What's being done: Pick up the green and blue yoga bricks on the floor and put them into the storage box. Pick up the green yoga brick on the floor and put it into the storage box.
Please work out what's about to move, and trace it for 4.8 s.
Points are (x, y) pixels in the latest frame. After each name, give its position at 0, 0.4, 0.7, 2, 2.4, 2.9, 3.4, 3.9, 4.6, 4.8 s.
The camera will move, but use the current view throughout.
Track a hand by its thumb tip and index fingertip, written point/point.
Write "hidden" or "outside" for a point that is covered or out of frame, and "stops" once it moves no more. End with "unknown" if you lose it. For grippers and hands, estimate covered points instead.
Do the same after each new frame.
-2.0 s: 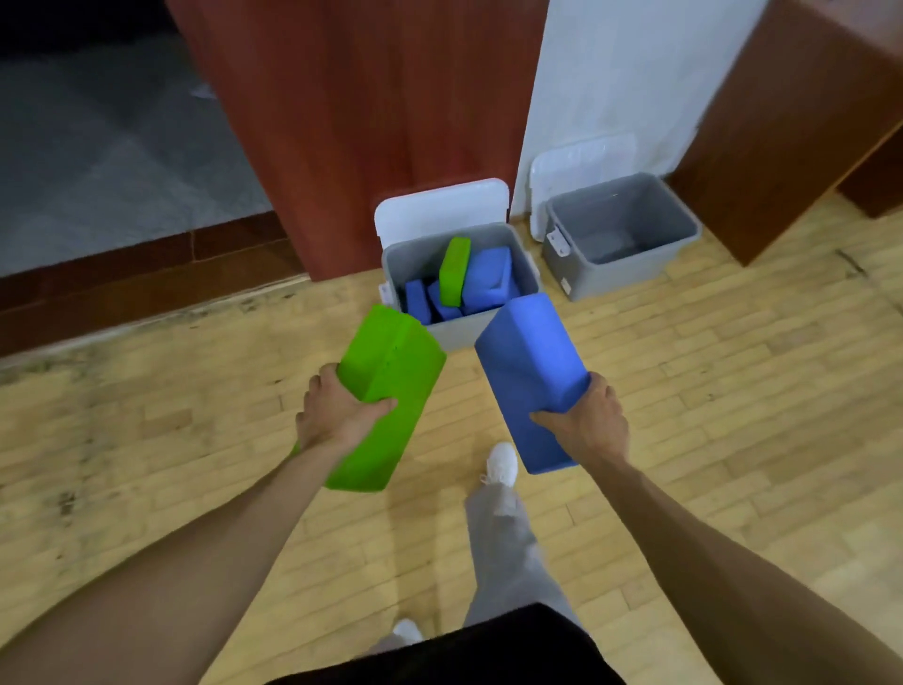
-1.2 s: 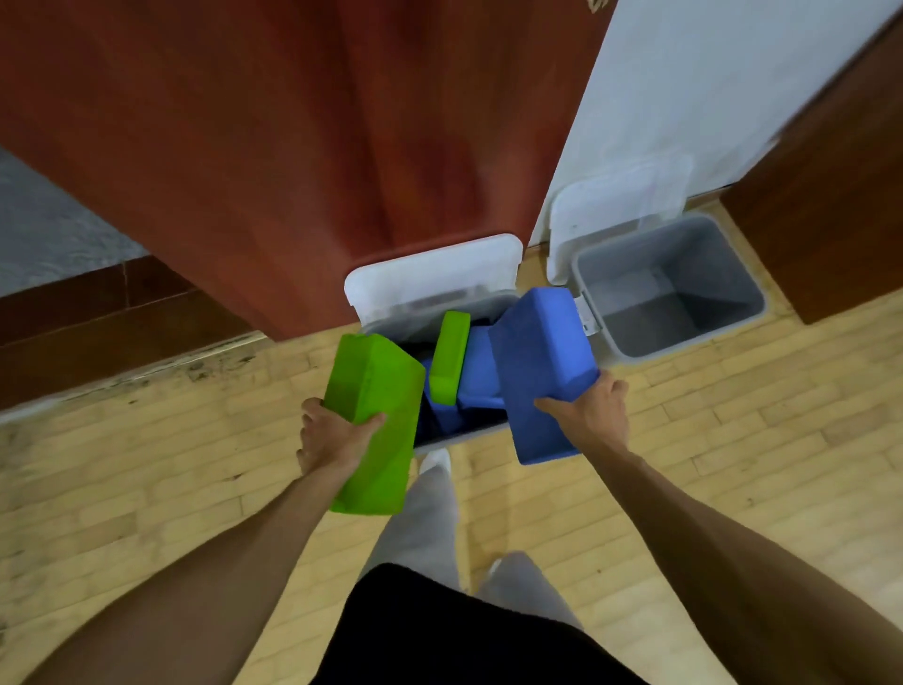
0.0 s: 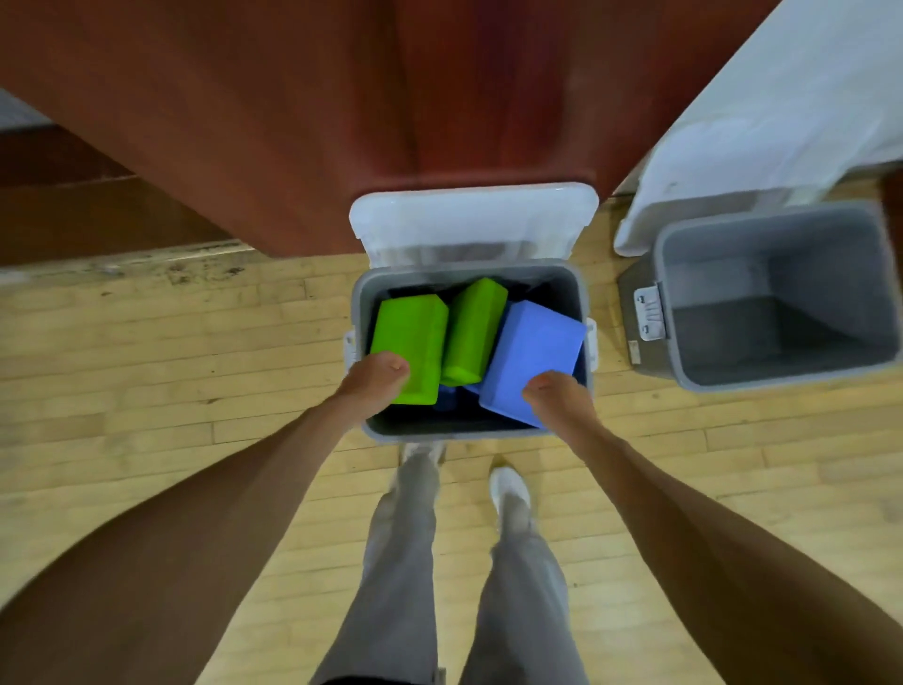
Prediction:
left hand: (405, 366)/(410, 374) (273, 626)/(295, 611) outside outside outside outside outside outside outside outside
right hand: (533, 390)/(526, 396) (489, 534)/(516, 539) outside outside outside outside outside outside outside outside

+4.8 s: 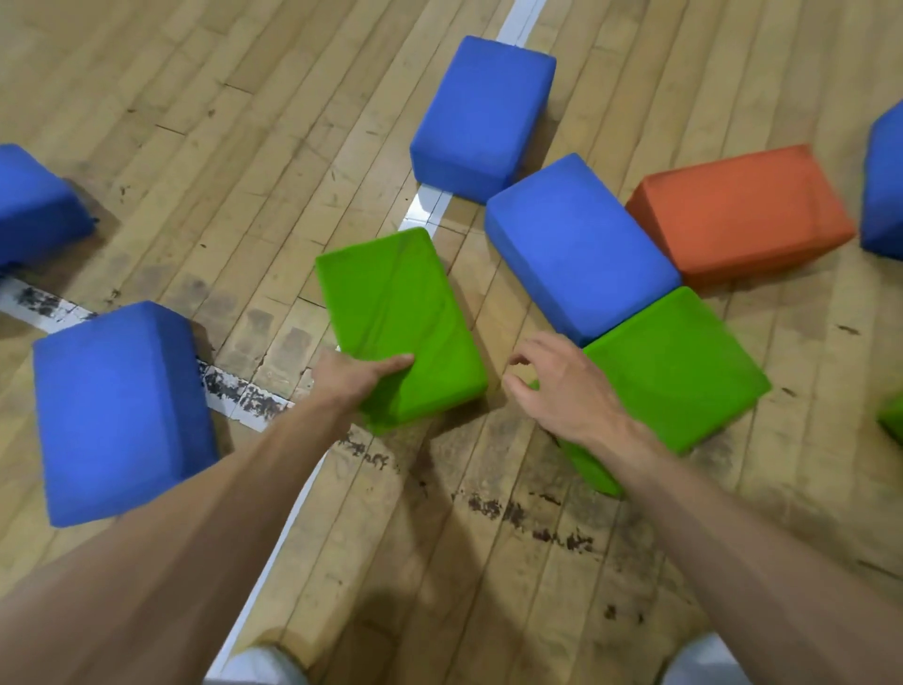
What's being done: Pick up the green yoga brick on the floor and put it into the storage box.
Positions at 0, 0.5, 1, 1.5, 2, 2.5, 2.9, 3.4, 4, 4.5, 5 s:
green yoga brick: (401, 328) (466, 310) (493, 323) hidden hidden hidden hidden hidden hidden hidden hidden
green yoga brick: (670, 381) (659, 386) (702, 375) hidden hidden hidden hidden hidden hidden hidden hidden
left hand: (426, 352)/(371, 357) (481, 325)/(404, 310) (509, 356)/(411, 320) unknown
right hand: (507, 377)/(513, 367) (649, 385)/(715, 442) (707, 378)/(813, 395) unknown

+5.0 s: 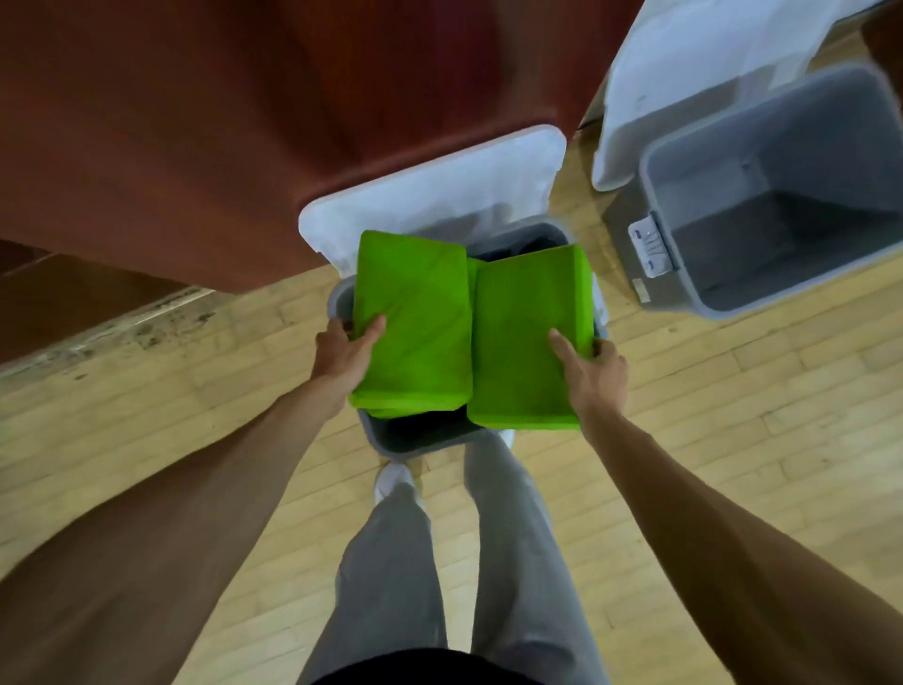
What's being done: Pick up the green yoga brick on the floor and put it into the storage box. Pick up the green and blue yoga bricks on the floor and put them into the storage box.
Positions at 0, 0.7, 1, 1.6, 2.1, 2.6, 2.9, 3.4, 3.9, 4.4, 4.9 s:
green yoga brick: (412, 322) (432, 334) stops
left hand: (380, 314)/(359, 327) (411, 365)/(413, 372) (397, 405)/(400, 410) outside outside outside outside outside outside outside outside
right hand: (549, 323)/(586, 341) (557, 355)/(570, 338) (530, 406)/(527, 410) outside outside outside outside outside outside outside outside

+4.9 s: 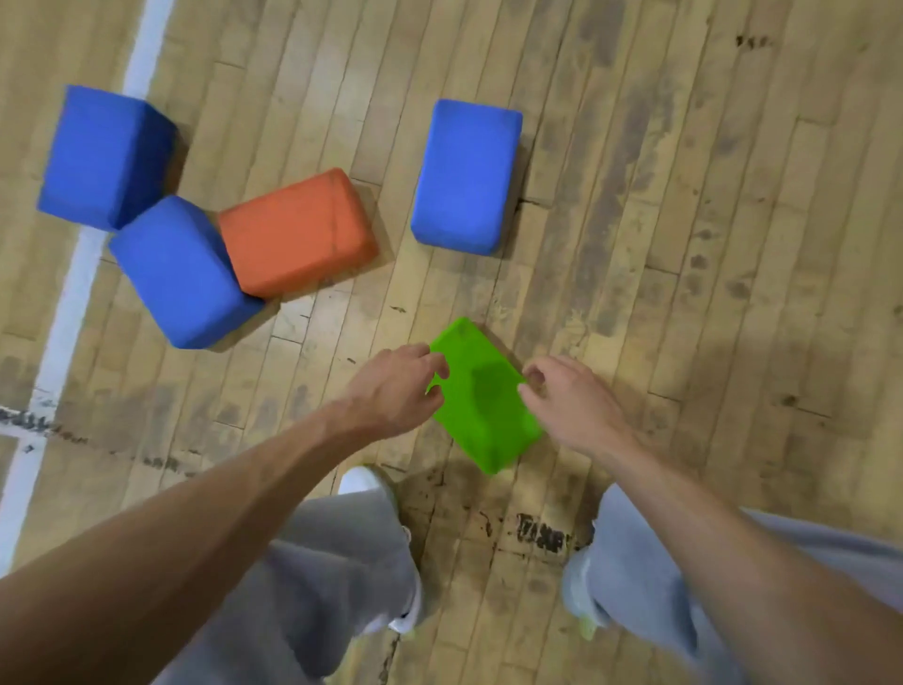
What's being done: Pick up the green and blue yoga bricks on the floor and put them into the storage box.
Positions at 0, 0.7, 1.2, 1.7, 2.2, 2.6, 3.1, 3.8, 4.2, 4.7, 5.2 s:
green yoga brick: (483, 395) (457, 408) (410, 324) (375, 324) (87, 483) hidden hidden hidden hidden hidden hidden
blue yoga brick: (467, 175) (467, 175) (467, 175) (471, 210) (428, 248) hidden hidden hidden hidden hidden hidden
left hand: (439, 386)/(447, 369) (459, 410)/(477, 360) (425, 325)/(387, 271) (389, 322)/(332, 293) (18, 532)/outside unknown
right hand: (520, 386)/(525, 375) (542, 332)/(542, 334) (483, 207)/(510, 226) (451, 253)/(494, 242) (410, 381)/(598, 272) unknown

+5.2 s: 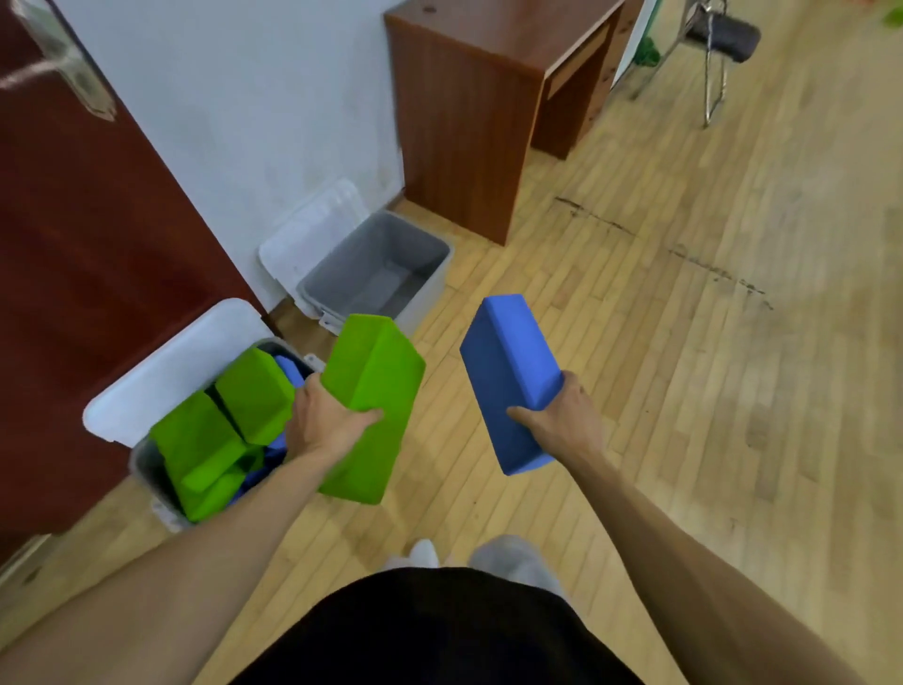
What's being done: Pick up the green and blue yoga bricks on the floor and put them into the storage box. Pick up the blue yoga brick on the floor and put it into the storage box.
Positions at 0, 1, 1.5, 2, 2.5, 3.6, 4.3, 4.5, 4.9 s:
green yoga brick: (367, 407) (344, 183) (348, 246) (364, 298) (349, 216) hidden hidden hidden hidden
blue yoga brick: (512, 381) (418, 149) (380, 204) (379, 271) (363, 206) hidden hidden hidden hidden
left hand: (384, 410)/(323, 382) (356, 170)/(314, 179) (347, 233)/(324, 249) (358, 295)/(343, 304) (353, 226)/(357, 230) outside outside outside unknown
right hand: (512, 408)/(554, 376) (423, 161)/(437, 146) (384, 213)/(399, 201) (385, 276)/(389, 274) (395, 205)/(395, 213) (403, 609)/(411, 592) outside outside unknown

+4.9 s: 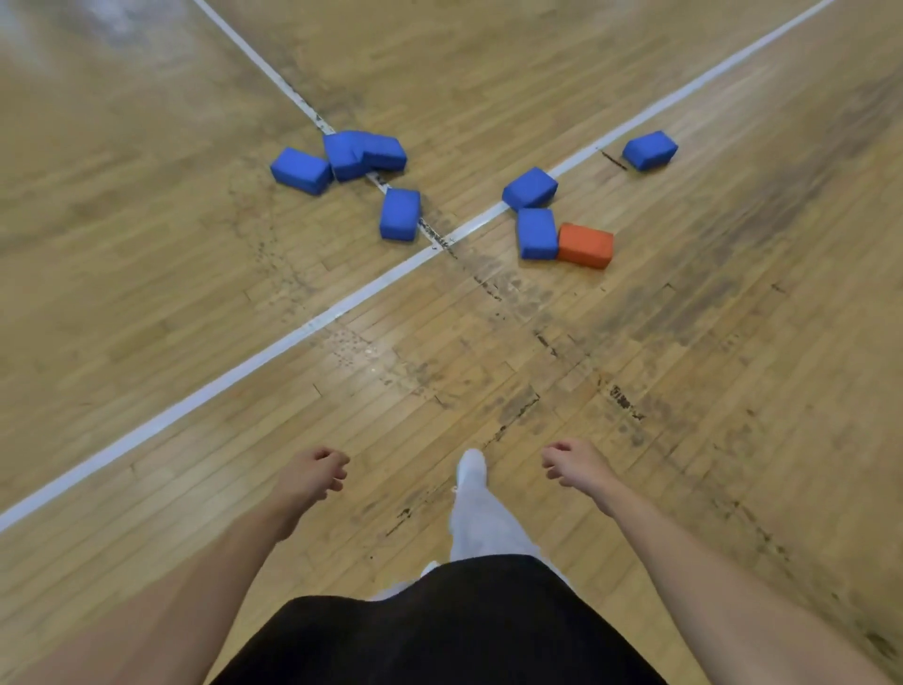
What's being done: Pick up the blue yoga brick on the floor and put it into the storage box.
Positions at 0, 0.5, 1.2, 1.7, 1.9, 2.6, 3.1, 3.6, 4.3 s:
blue yoga brick: (401, 213) (401, 213) (401, 213) (401, 213) (401, 213) (373, 193) (368, 194) (351, 177) (216, 47)
blue yoga brick: (380, 151) (380, 151) (380, 151) (380, 151) (380, 151) (380, 151) (378, 148) (371, 136) (252, 7)
left hand: (343, 454)/(350, 464) (334, 200)/(337, 212) (299, 65)/(305, 76) (370, 99)/(373, 103) (382, 160)/(382, 163) (376, 173)/(363, 166) (370, 181)/(359, 178) (347, 151)/(337, 167) (215, 6)/(194, 40)
right hand: (544, 454)/(539, 463) (494, 238)/(490, 247) (409, 87)/(407, 94) (417, 102)/(414, 104) (420, 161)/(419, 165) (390, 180)/(390, 189) (370, 141)/(376, 156) (372, 121)/(372, 133) outside

